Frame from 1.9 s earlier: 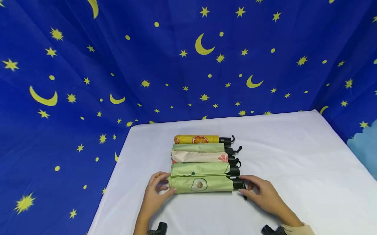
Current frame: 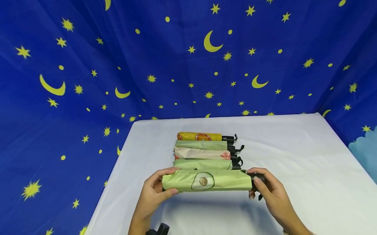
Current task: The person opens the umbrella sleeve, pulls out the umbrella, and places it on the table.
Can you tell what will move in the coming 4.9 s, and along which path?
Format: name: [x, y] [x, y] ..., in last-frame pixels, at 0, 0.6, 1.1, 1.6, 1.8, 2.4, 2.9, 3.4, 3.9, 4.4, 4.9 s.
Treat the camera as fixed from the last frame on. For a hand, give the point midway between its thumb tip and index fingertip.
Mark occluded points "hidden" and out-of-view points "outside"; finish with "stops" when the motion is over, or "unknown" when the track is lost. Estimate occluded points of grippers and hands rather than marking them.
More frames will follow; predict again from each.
green avocado-print umbrella sleeve: [206, 181] [205, 180] [202, 180] [203, 180] [204, 181] [201, 180] [199, 180] [197, 180] stops
left hand: [174, 181] [172, 181] [169, 180] [169, 179] [167, 180] [165, 180] [163, 179] [162, 180] stops
right hand: [250, 175] [255, 176] [261, 175] [264, 175] [264, 175] [271, 175] [273, 174] [273, 174] [277, 175] [278, 175] [280, 175]

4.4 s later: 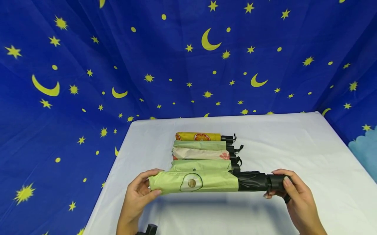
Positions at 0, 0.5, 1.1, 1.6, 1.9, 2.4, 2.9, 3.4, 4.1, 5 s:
green avocado-print umbrella sleeve: [194, 181] [193, 182] [194, 182] [194, 182] [194, 182] [192, 182] [190, 181] [188, 181] [184, 179] [167, 178]
black and green striped folding umbrella: [262, 182] [262, 182] [263, 183] [264, 184] [264, 184] [264, 183] [263, 181] [263, 181] [263, 180] [277, 182]
left hand: [157, 181] [157, 181] [156, 181] [157, 181] [156, 181] [154, 181] [153, 180] [151, 180] [146, 180] [132, 180]
right hand: [277, 176] [280, 176] [281, 176] [284, 177] [284, 178] [286, 178] [286, 177] [290, 177] [297, 176] [321, 182]

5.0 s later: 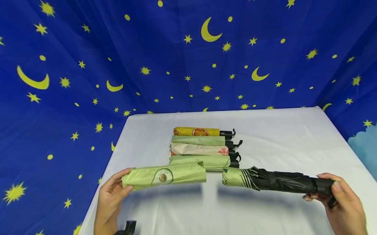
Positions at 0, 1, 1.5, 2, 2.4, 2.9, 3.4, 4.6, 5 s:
green avocado-print umbrella sleeve: [164, 176] [182, 183] [181, 180] [185, 187] stops
black and green striped folding umbrella: [278, 181] [273, 184] [272, 184] [309, 197] stops
light green umbrella sleeve: [200, 161] [200, 161] [200, 161] [200, 161] [200, 161] [200, 161] [200, 164] [210, 170] [208, 178]
black and yellow folding umbrella: [234, 164] [234, 164] [234, 164] [234, 164] [234, 164] [234, 164] [235, 166] [263, 172] [262, 179]
left hand: [129, 178] [154, 180] [150, 175] [156, 164] [170, 159] [174, 162] [174, 164] [177, 170] [177, 178]
right hand: [321, 180] [305, 182] [303, 182] [293, 168] [240, 162] [233, 164] [234, 164] [255, 166] [254, 174]

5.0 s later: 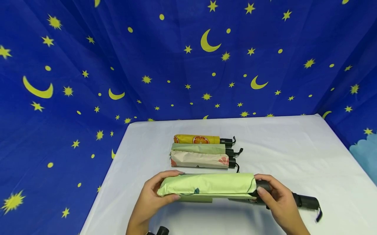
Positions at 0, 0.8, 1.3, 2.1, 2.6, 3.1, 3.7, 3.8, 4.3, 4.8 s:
light green umbrella sleeve: [207, 185] [204, 187] [202, 189] [199, 191] [199, 190] [199, 190] [199, 190] [198, 190] [196, 190] [193, 189]
black and yellow folding umbrella: [262, 187] [261, 190] [260, 193] [261, 194] [263, 194] [266, 193] [268, 193] stops
left hand: [177, 185] [174, 188] [171, 189] [168, 191] [168, 191] [165, 189] [162, 189] [161, 189] [159, 188] [156, 189]
right hand: [255, 182] [254, 184] [253, 190] [258, 191] [262, 189] [267, 189] [271, 189] [272, 188] [280, 189] [282, 188]

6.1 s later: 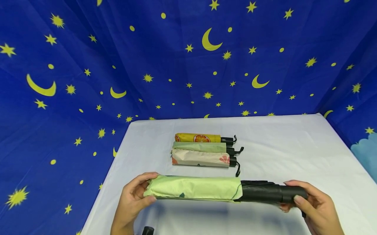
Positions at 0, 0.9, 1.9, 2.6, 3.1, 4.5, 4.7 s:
light green umbrella sleeve: [193, 188] [192, 188] [186, 184] [179, 183] [175, 180] [186, 169] [189, 170]
black and yellow folding umbrella: [273, 193] [275, 193] [274, 191] [273, 189] [271, 188] [260, 175] [258, 176]
left hand: [155, 186] [153, 185] [148, 184] [141, 183] [137, 181] [161, 167] [160, 165]
right hand: [289, 188] [295, 189] [301, 189] [304, 187] [306, 185] [288, 177] [285, 178]

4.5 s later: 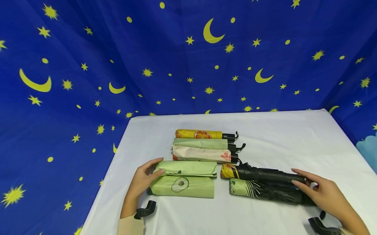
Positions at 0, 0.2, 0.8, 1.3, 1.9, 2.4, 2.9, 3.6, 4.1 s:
umbrella in cream floral sleeve: [206, 154] [206, 154] [206, 154] [205, 154] [204, 145] [215, 152] [216, 159] [218, 154] [219, 154]
left hand: [161, 165] [160, 162] [169, 151] [175, 151] [168, 144] [166, 150] [166, 157] [174, 154] [174, 154]
right hand: [291, 175] [288, 176] [241, 157] [233, 159] [242, 141] [262, 148] [264, 151] [264, 148] [266, 147]

